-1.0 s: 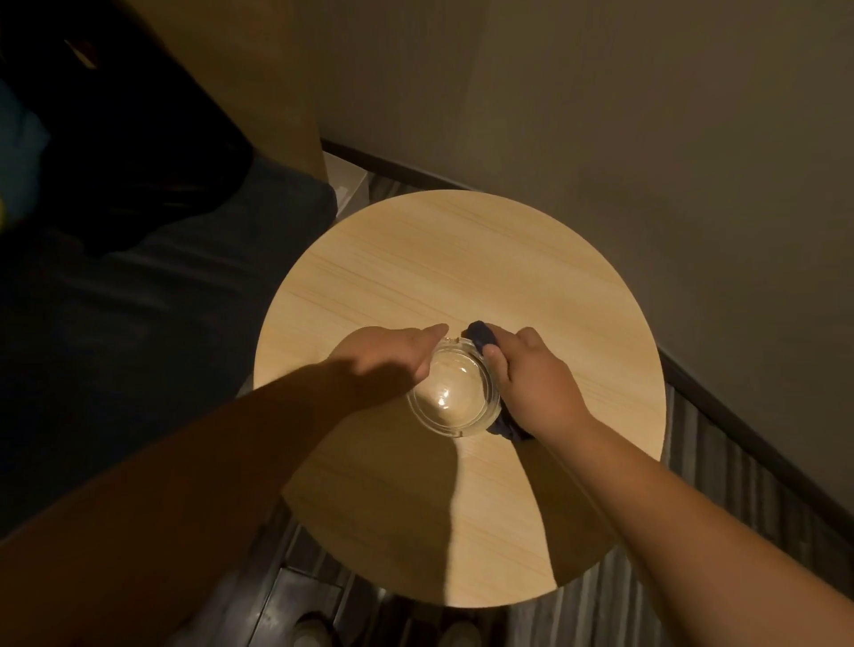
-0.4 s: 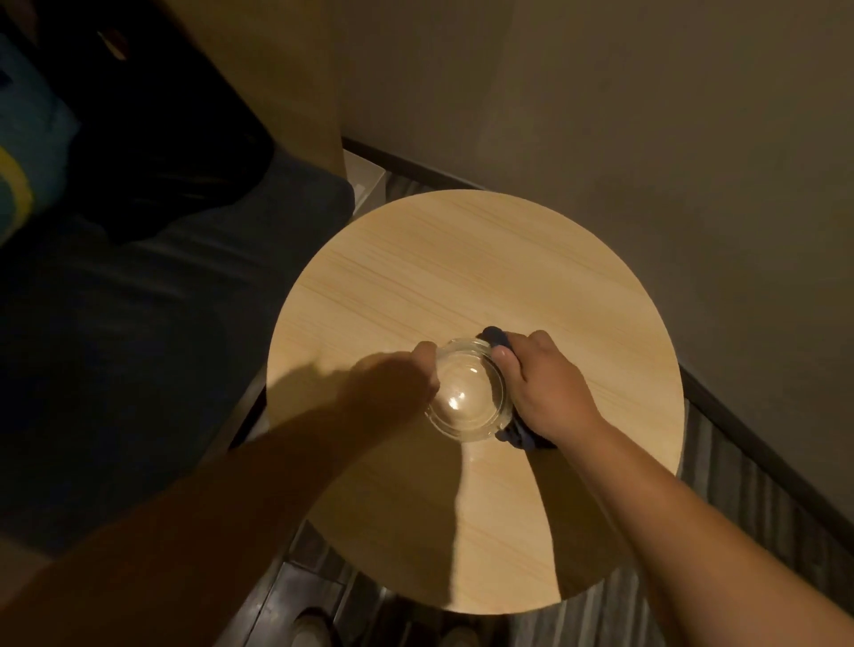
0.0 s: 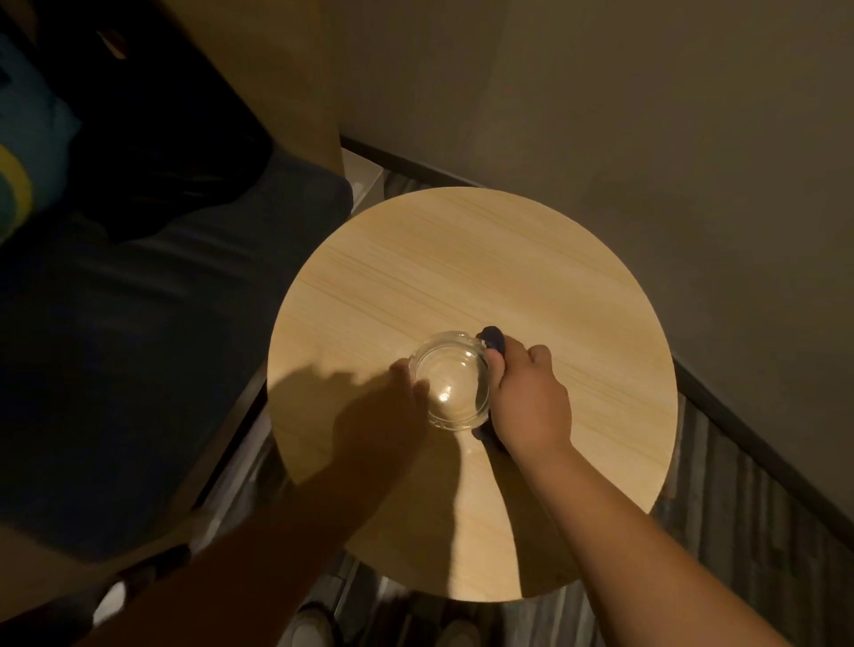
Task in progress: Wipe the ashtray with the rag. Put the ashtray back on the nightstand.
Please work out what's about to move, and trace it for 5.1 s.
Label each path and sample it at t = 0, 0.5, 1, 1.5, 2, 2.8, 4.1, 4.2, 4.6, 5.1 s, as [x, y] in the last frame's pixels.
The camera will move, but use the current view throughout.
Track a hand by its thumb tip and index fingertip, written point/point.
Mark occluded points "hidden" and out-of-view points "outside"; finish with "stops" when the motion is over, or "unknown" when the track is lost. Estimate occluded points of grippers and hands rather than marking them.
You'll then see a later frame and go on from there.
clear glass ashtray: [452, 382] [457, 399] [447, 384] [439, 390] [447, 391] [443, 383] [449, 399] [447, 399] [447, 395] [428, 373]
dark blue rag: [495, 380] [495, 378] [490, 405] [479, 382] [490, 388] [485, 377] [609, 441] stops
left hand: [424, 371]/[411, 360] [434, 353]/[432, 344] [405, 376]/[398, 378] [410, 376]/[398, 373] [420, 359]/[415, 346] [411, 352]/[409, 338] [424, 390]/[412, 339] [422, 426]/[403, 346] [433, 443]/[412, 342] [410, 431]/[395, 320]
right hand: [495, 348]/[501, 344] [472, 345]/[469, 331] [488, 351]/[487, 350] [476, 349]/[482, 343] [469, 339]/[467, 336] [463, 329]/[459, 331] [493, 459]/[527, 380] [460, 467]/[501, 369] [445, 454]/[487, 353] [431, 445]/[468, 315]

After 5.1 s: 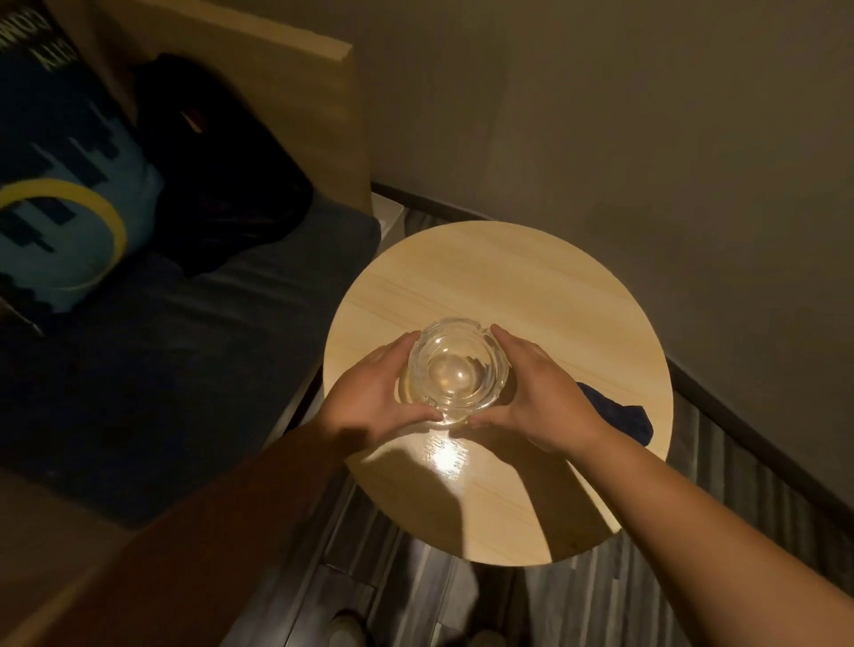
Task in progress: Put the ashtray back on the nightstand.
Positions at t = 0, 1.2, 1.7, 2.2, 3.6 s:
clear glass ashtray: [458, 365] hidden hidden hidden outside

